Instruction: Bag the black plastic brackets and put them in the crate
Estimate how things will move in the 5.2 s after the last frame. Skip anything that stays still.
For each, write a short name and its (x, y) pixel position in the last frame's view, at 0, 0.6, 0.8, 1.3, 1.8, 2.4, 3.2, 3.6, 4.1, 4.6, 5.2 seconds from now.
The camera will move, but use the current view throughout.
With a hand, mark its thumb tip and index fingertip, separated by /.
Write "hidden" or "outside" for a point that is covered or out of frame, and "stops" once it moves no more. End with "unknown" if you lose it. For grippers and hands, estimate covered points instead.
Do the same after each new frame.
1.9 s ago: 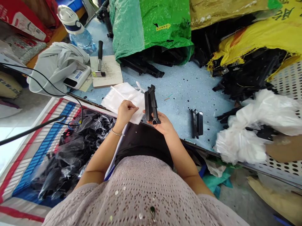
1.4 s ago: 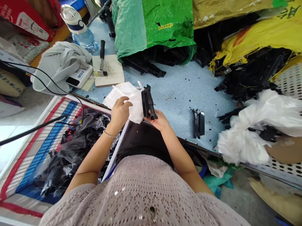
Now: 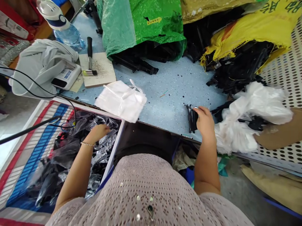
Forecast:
black plastic bracket: (192, 118) (168, 111) (164, 109) (143, 100) (147, 111) (145, 115) (136, 108) (96, 143) hidden hidden hidden
black plastic bracket: (126, 63) (126, 63) (126, 63) (126, 63) (126, 63) (126, 63) (126, 63) (126, 63) (126, 63) (144, 94) (160, 103)
thin translucent plastic bag: (128, 102) (130, 103) (130, 103) (129, 103) (131, 103) (132, 102) (134, 103) (99, 144) hidden hidden hidden
left hand: (112, 130)/(110, 132) (134, 109)/(131, 110) (134, 108)/(132, 110) (126, 108)/(129, 108) (125, 110)/(129, 101) (125, 111)/(128, 98) (137, 128)/(147, 116) (103, 144)/(104, 141) (116, 138)/(114, 139) (146, 92)/(146, 89) (158, 96)/(156, 102)
right hand: (199, 116)/(191, 109) (175, 119)/(176, 112) (168, 118)/(170, 111) (143, 112)/(143, 109) (147, 124)/(150, 114) (148, 125)/(148, 116) (138, 127)/(136, 116) (124, 137)/(117, 136) (134, 72)/(131, 64) (155, 97)/(151, 108) (156, 117)/(157, 119)

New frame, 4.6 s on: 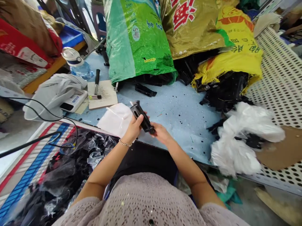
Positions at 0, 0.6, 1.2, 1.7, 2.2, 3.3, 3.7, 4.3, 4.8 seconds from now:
black plastic bracket: (142, 117) (155, 127) (179, 125) stops
black plastic bracket: (146, 90) (146, 90) (145, 94) (157, 123) hidden (169, 122) stops
black plastic bracket: hidden hidden hidden hidden hidden (165, 98) (163, 121) (154, 123) (152, 118)
left hand: (143, 115)/(144, 112) (155, 118)/(154, 122) (155, 115)/(150, 110) (156, 114)/(156, 118) unknown
right hand: (152, 119)/(149, 128) (153, 138)/(155, 139) (149, 102)/(148, 99) (161, 110)/(158, 119) (158, 100)/(156, 100) (160, 105)/(163, 107) (161, 108)/(162, 113) (151, 135)/(153, 132) (150, 97)/(149, 99)

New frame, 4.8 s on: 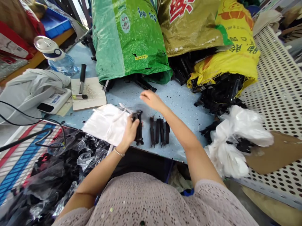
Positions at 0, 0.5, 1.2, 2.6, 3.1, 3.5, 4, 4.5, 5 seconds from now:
black plastic bracket: (138, 127) (154, 135) stops
black plastic bracket: (145, 85) (134, 112) (140, 122) (148, 131) stops
black plastic bracket: hidden hidden hidden (139, 129) (138, 128) (139, 151) (147, 136) (126, 121) (123, 123)
thin translucent plastic bag: hidden hidden hidden hidden hidden hidden (119, 125) (113, 128) (113, 129)
left hand: (139, 119)/(135, 113) (138, 113)/(136, 108) (140, 117)/(139, 109) (143, 128)/(142, 125) (142, 124)/(142, 123) (138, 146)/(140, 155) (122, 134)/(121, 135) (119, 133)/(116, 134) (117, 134)/(112, 134)
right hand: (140, 99)/(140, 101) (146, 115)/(142, 111) (142, 134)/(145, 137) (145, 114)/(147, 119) (163, 135)/(162, 129) (160, 151)/(154, 143) (151, 146)/(148, 142) (127, 130)/(126, 131) (123, 132)/(123, 133)

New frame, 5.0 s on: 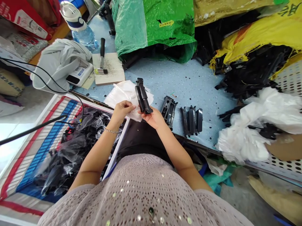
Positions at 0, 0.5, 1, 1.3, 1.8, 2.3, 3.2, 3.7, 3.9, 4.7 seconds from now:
black plastic bracket: (165, 108) (165, 108) (165, 108) (165, 108) (165, 108) (166, 96) (144, 96) (150, 98) (142, 96) (147, 116)
black plastic bracket: (143, 97) (144, 98) (153, 105) (143, 119) (117, 123) hidden hidden hidden hidden hidden
thin translucent plastic bag: (133, 102) (133, 102) (136, 103) (138, 102) (120, 119) hidden hidden hidden hidden hidden
thin translucent plastic bag: hidden hidden hidden hidden hidden (134, 102) (134, 102) (134, 102) (133, 101) (141, 102)
left hand: (137, 107)/(131, 107) (124, 103)/(130, 101) (127, 104)/(133, 96) (128, 109)/(135, 97) (120, 138)/(126, 133) (117, 126)/(116, 126) (139, 103)/(138, 103) (138, 106)/(135, 106) (137, 106)/(133, 106) (136, 117)/(142, 103)
right hand: (142, 106)/(143, 106) (145, 109)/(145, 108) (155, 114)/(151, 117) (148, 121)/(146, 130) (145, 126)/(139, 124) (171, 94)/(168, 92) (145, 105)/(145, 107) (146, 105)/(147, 107) (143, 104)/(145, 107) (148, 120)/(146, 124)

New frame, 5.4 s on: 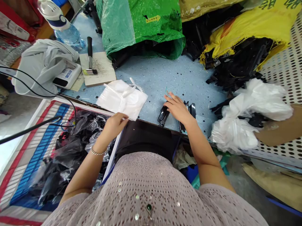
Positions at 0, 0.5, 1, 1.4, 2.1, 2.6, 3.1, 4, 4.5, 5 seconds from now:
black plastic bracket: (182, 122) (182, 122) (182, 122) (182, 122) (182, 122) (184, 118) (163, 111) (139, 100) stops
black plastic bracket: (164, 114) (157, 100) (152, 98) (146, 112) (138, 103) hidden hidden hidden hidden hidden
thin translucent plastic bag: (129, 101) (131, 101) (131, 102) (132, 102) (137, 101) hidden hidden hidden hidden hidden
left hand: (127, 120)/(129, 119) (138, 107)/(130, 107) (131, 105)/(126, 106) (124, 107)/(128, 106) (143, 129)/(150, 118) (107, 127)/(107, 127) (138, 105)/(137, 108) (132, 104)/(127, 101) stops
right hand: (169, 107)/(161, 107) (157, 106)/(154, 107) (152, 104)/(150, 104) (148, 116)/(145, 120) (140, 119)/(136, 116) (191, 116)/(183, 112) (166, 118)/(166, 112) (145, 106)/(140, 107) stops

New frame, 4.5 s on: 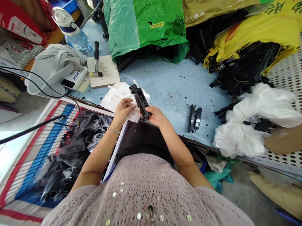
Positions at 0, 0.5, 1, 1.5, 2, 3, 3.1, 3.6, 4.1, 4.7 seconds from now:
black plastic bracket: (195, 118) (195, 118) (195, 118) (195, 118) (195, 118) (197, 123) (195, 119) (143, 99) (143, 110) (143, 111)
black plastic bracket: (140, 102) (141, 104) (155, 116) (145, 114) (143, 109) hidden hidden hidden hidden hidden
thin translucent plastic bag: (130, 104) (130, 104) (134, 104) (135, 103) (139, 104) hidden hidden hidden hidden hidden
left hand: (136, 107)/(131, 101) (136, 106)/(131, 102) (131, 109)/(136, 102) (127, 110)/(132, 99) (140, 126)/(150, 115) (141, 108)/(141, 110) (140, 108)/(139, 110) (138, 108)/(131, 107) (128, 106)/(134, 99) (131, 112)/(140, 99)
right hand: (146, 109)/(142, 109) (146, 110)/(142, 110) (161, 123)/(149, 122) (146, 121)/(146, 115) (141, 124)/(141, 113) (201, 120)/(195, 116) (199, 121)/(197, 116) (144, 103)/(141, 106) (150, 123)/(146, 120) (148, 109)/(142, 117)

